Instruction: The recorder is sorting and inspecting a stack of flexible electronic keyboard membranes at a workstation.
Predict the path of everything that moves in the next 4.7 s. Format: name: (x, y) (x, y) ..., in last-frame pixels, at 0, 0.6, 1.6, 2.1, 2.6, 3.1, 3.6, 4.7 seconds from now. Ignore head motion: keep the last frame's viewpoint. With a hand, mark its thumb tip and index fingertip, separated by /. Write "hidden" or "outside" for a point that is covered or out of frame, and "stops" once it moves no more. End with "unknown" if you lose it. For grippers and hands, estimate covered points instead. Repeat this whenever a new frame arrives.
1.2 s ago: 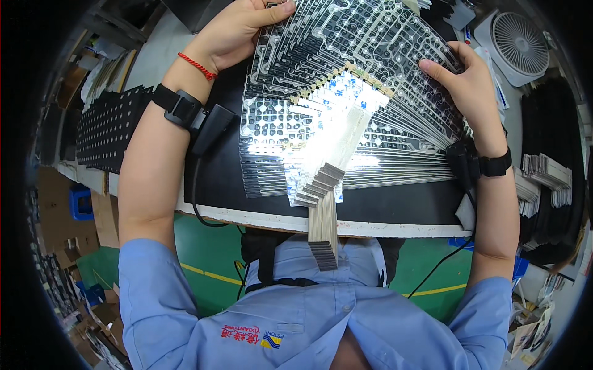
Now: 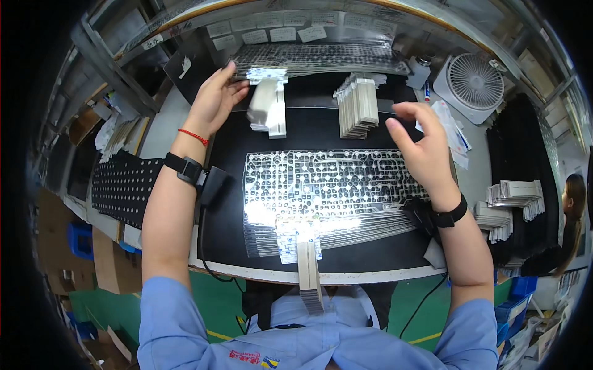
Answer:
bunch of keyboard membranes: (335, 183) (334, 185) (334, 149) (338, 147) (340, 142) (339, 140) (339, 136) (345, 116)
left hand: (235, 64)/(242, 68) (242, 70)/(230, 65) (280, 108)/(295, 92) (281, 111)/(295, 93) (281, 113)/(295, 92) (279, 111)/(293, 89) (273, 104)/(290, 87) (280, 94)/(287, 81)
right hand: (389, 126)/(397, 112) (360, 178)/(366, 152) (376, 151)/(383, 129) (374, 147)/(387, 128) (378, 144)/(387, 120) (375, 147)/(393, 118) (379, 140)/(395, 123) (384, 129)/(411, 91)

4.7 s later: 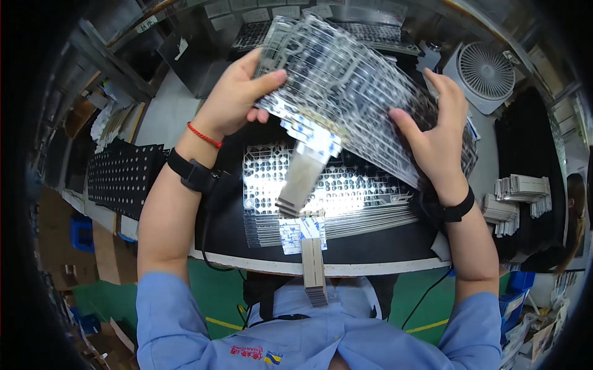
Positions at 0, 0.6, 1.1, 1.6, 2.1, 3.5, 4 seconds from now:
bunch of keyboard membranes: (354, 97) (324, 30) (324, 30) (324, 30) (324, 30) hidden hidden
bunch of keyboard membranes: (334, 180) (334, 180) (339, 174) (340, 133) (341, 127) (341, 120) (338, 114)
left hand: (284, 72)/(291, 59) (224, 47)/(231, 48) (225, 45)/(238, 41) (260, 68)/(295, 65) (281, 86)/(297, 69) (275, 85)/(288, 62) (266, 78)/(283, 60)
right hand: (395, 113)/(425, 75) (397, 108)/(407, 91) (370, 170)/(375, 139) (384, 143)/(399, 119) (387, 135)/(398, 112) (391, 127)/(409, 106) (394, 123)/(409, 112)

